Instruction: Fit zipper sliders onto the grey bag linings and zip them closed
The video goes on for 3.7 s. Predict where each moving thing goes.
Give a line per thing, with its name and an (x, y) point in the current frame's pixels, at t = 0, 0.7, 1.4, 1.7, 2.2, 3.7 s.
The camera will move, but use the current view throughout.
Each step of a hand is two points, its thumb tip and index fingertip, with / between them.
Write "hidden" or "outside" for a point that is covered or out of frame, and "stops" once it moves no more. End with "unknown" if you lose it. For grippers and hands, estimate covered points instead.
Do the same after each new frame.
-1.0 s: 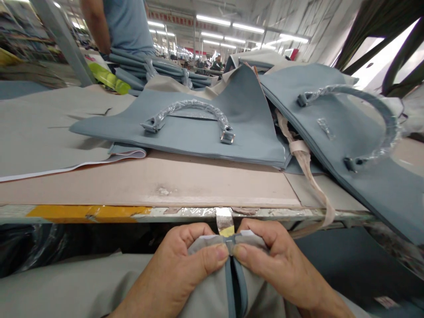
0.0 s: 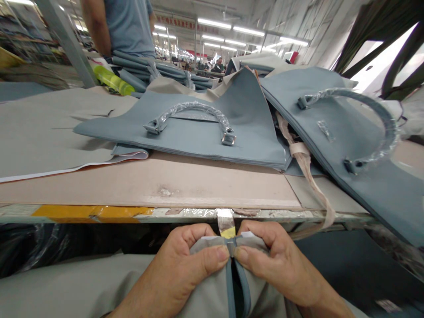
blue-grey handbag with grey zippered lining: (212, 295) (211, 297) (210, 300) (212, 297) (200, 301) (196, 313)
left hand: (233, 248)/(211, 260) (231, 253)/(212, 263) (231, 258)/(212, 265) (232, 250)/(215, 260) (233, 231)/(226, 245) (231, 231)/(227, 242)
right hand: (233, 253)/(251, 261) (235, 253)/(250, 263) (238, 260)/(252, 266) (235, 249)/(249, 260) (240, 233)/(250, 249) (247, 232)/(243, 237)

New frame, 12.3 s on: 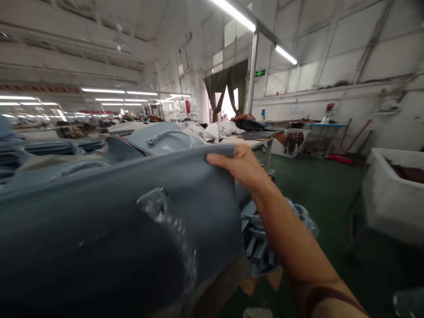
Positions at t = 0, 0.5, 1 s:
blue-grey handbag with grey zippered lining: (132, 230) (178, 205) (223, 154)
right hand: (206, 160)/(209, 160) (288, 122)/(290, 123) (273, 118)/(274, 116)

